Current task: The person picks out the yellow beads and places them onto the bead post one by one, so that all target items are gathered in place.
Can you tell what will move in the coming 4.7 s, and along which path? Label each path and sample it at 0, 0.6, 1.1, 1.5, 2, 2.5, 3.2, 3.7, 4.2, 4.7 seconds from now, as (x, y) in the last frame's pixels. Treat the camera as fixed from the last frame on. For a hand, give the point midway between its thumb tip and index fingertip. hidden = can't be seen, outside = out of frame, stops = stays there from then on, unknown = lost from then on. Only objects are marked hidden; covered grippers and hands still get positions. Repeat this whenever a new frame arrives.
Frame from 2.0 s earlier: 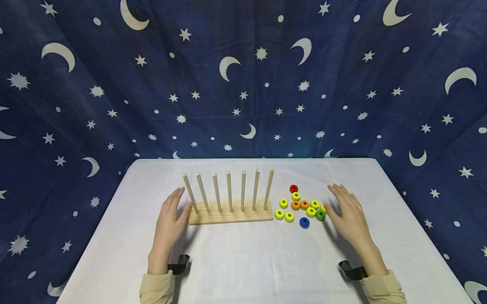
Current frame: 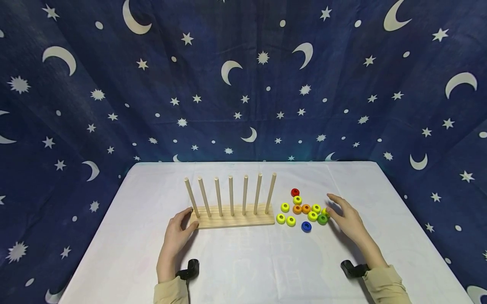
yellow bead: (325, 212) (325, 212) (325, 212) (325, 212) (326, 212) (327, 212) (327, 207) (327, 206) (327, 203) (323, 200)
right hand: (331, 201) (331, 205) (330, 210) (329, 212) (330, 213) (329, 213) (329, 209) (329, 207) (329, 204) (327, 201)

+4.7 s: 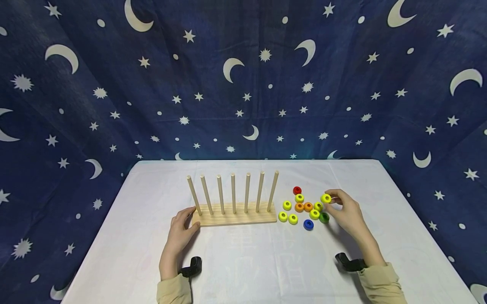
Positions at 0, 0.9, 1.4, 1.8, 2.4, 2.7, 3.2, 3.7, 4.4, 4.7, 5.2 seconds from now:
yellow bead: (326, 198) (320, 191) (316, 186) (314, 183) (308, 179) (305, 177) (296, 173) (287, 171) (279, 169) stops
right hand: (329, 199) (322, 192) (319, 188) (317, 184) (310, 180) (306, 178) (297, 174) (288, 172) (281, 169) stops

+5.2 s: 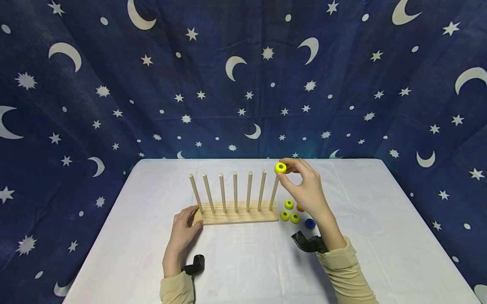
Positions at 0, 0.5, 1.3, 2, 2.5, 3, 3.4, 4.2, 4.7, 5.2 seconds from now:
yellow bead: (280, 168) (280, 170) (279, 171) (279, 172) (271, 208) stops
right hand: (281, 169) (281, 170) (280, 172) (280, 173) (280, 173) (285, 173) (293, 177) (308, 187) (311, 195) (314, 199)

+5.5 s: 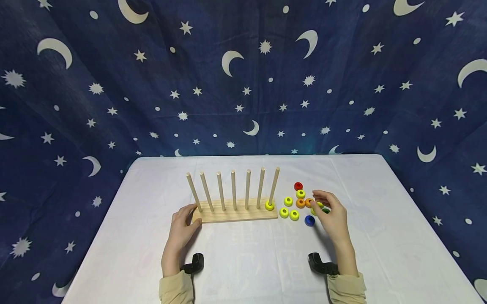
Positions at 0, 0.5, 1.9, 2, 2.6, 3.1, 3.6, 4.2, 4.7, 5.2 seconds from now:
yellow bead: (313, 211) (313, 211) (315, 210) (315, 210) (315, 207) (316, 203) (311, 196) (302, 188) (294, 183) (289, 177)
right hand: (315, 198) (319, 203) (319, 209) (319, 209) (317, 207) (317, 202) (312, 196) (302, 189) (294, 183) (290, 178)

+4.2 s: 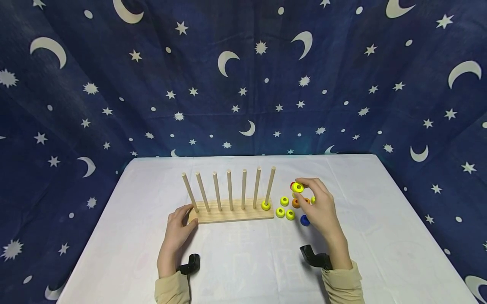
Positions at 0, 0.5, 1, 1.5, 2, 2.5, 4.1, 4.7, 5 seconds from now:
yellow bead: (298, 187) (290, 182) (285, 176) (279, 172) (276, 168) stops
right hand: (298, 188) (290, 183) (285, 177) (279, 174) (276, 170) stops

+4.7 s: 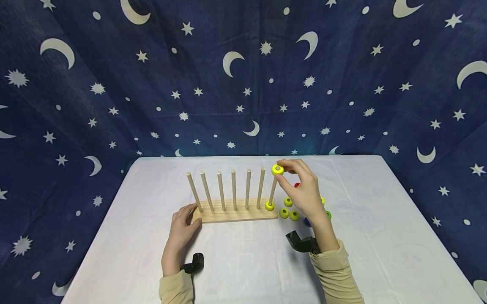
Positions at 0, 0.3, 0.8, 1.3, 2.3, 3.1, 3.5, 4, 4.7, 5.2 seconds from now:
yellow bead: (278, 170) (278, 170) (277, 171) (270, 202) stops
right hand: (279, 170) (279, 171) (279, 171) (281, 173) (291, 190) (295, 202) (296, 208) (295, 212) (294, 215) (294, 216)

